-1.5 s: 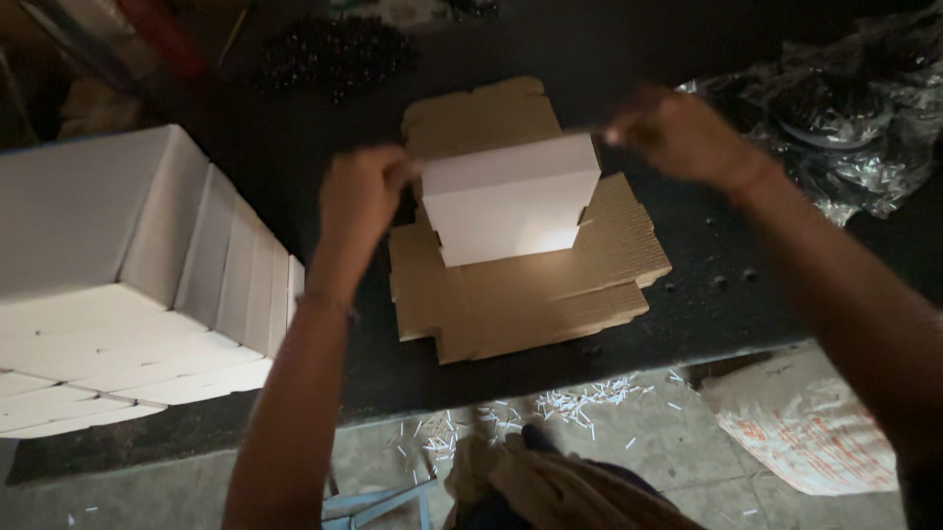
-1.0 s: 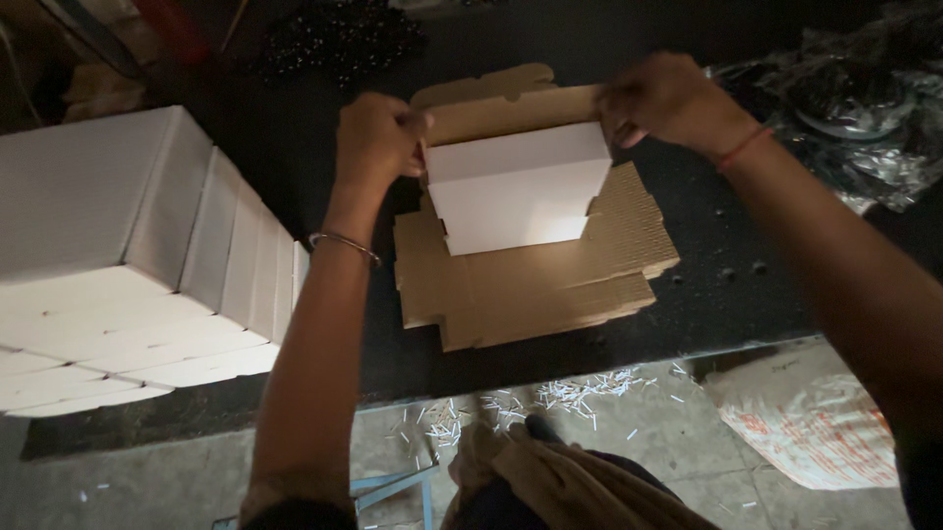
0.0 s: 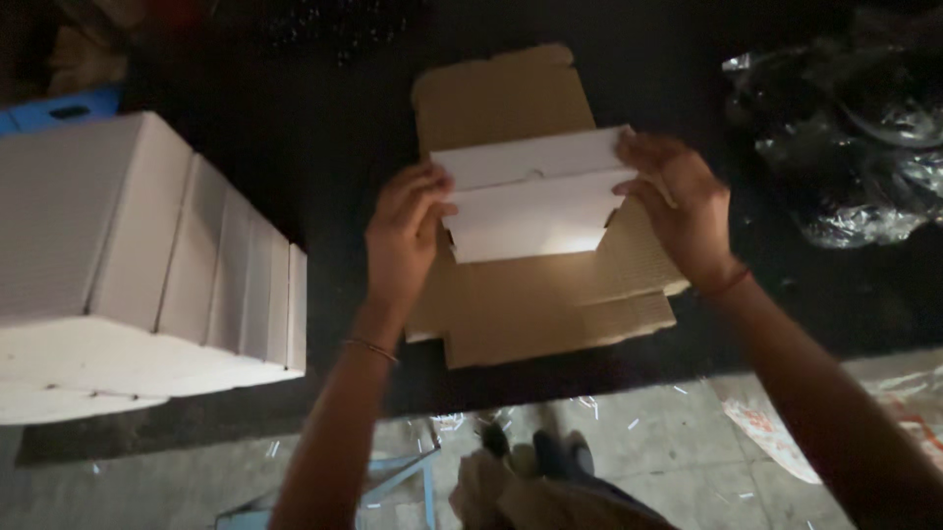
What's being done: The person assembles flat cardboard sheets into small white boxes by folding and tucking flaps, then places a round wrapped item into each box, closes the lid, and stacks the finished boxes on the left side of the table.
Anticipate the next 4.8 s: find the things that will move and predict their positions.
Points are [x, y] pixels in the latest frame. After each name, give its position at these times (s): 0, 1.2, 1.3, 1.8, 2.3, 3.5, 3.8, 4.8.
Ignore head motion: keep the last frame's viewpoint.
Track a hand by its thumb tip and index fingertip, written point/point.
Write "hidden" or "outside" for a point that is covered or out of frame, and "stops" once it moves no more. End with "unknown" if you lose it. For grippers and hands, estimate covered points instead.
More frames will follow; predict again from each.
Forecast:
white cardboard box: [532, 194] [548, 202] [560, 217] [338, 208] [41, 210] [73, 199] stops
foldable brown and white cardboard box blank: [538, 283] [538, 283] [538, 283] [538, 283] [538, 283] [535, 245] [543, 243] [536, 238]
left hand: [449, 202]/[446, 183] [492, 207]/[482, 139] [492, 224]/[488, 156] [142, 260]/[163, 196] [225, 246]/outside [452, 306]/[419, 289] [427, 294]/[401, 277] [552, 323]/[514, 274]
right hand: [614, 187]/[619, 152] [480, 356]/[485, 349] [529, 371]/[532, 363] [465, 124]/[454, 129] [198, 40]/[198, 51] [645, 253]/[692, 218] [663, 242]/[684, 231] [536, 331]/[558, 268]

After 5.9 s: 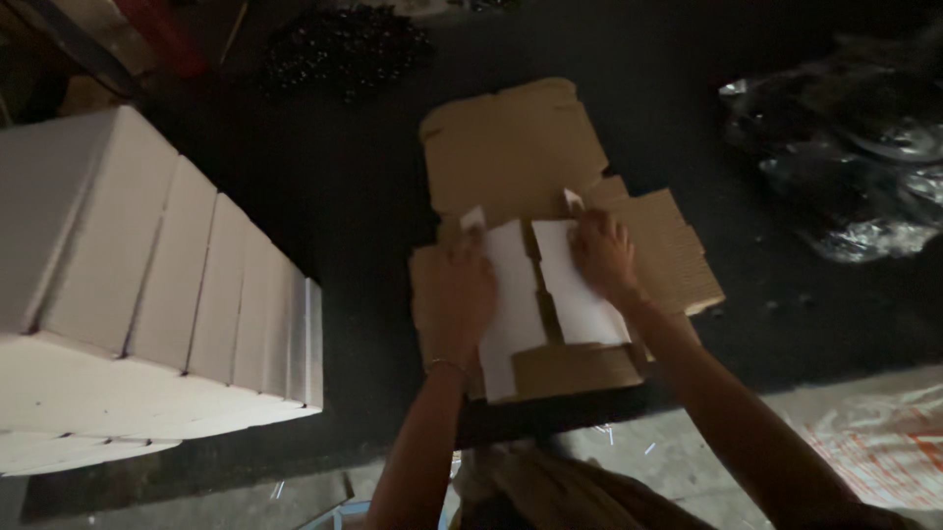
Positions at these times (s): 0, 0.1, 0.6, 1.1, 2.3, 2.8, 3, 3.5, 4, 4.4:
foldable brown and white cardboard box blank: [530, 258] [528, 256] [535, 261] [542, 268] [539, 262] [541, 264] [543, 260] [551, 260] stops
left hand: [481, 257]/[479, 231] [498, 258]/[493, 229] [446, 212]/[465, 216] [485, 410]/[474, 389] [438, 233]/[449, 238] [445, 224]/[463, 240] [447, 235]/[461, 243] [498, 258]/[465, 235] [474, 279]/[440, 264] [443, 274]/[435, 269]
right hand: [570, 240]/[573, 207] [565, 246]/[565, 214] [619, 166]/[621, 180] [672, 365]/[668, 362] [600, 351]/[593, 344] [599, 360]/[589, 353] [599, 354]/[584, 351] [591, 357]/[577, 353] [580, 354]/[564, 349] [560, 345]/[548, 343]

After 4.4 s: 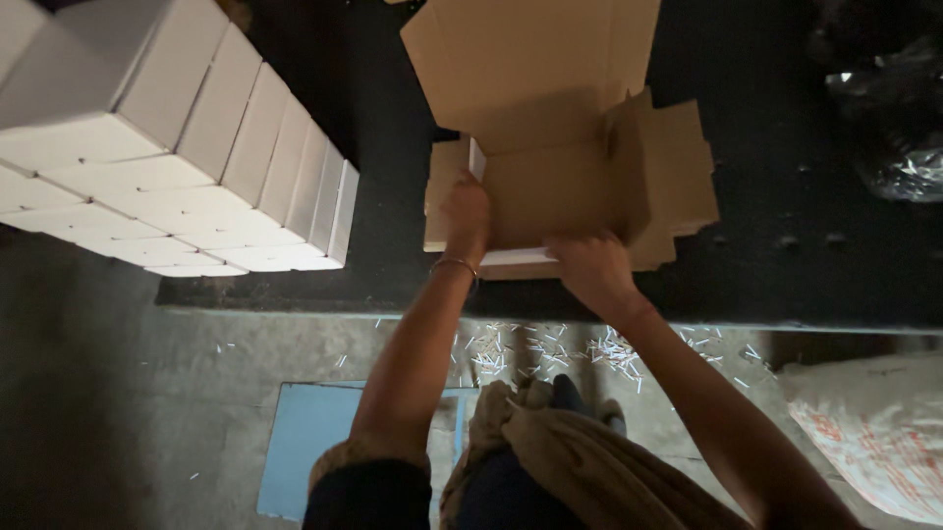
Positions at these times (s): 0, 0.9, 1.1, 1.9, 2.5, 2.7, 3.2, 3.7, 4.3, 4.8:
foldable brown and white cardboard box blank: [545, 155] [541, 151] [544, 149] [530, 158] [533, 167] [531, 169] [529, 165] [519, 156] [497, 145] [493, 159]
round plastic-wrapped item: [902, 152] [902, 152] [902, 152] [902, 152] [902, 152] [902, 152] [902, 152] [902, 152] [917, 140] outside
left hand: [470, 178]/[466, 175] [499, 210]/[487, 174] [602, 223]/[576, 136] [628, 230]/[621, 160] [597, 167]/[632, 161] [617, 173]/[638, 178] [619, 166]/[640, 164] [602, 179]/[622, 180] [577, 175]/[592, 175] [573, 171]/[588, 170]
right hand: [561, 256]/[551, 254] [569, 256]/[558, 243] [656, 212]/[648, 203] [621, 206]/[629, 204] [602, 235]/[631, 214] [628, 228]/[637, 209] [636, 233]/[648, 216] [626, 215]/[634, 212] [901, 210]/[923, 175] [938, 210]/outside

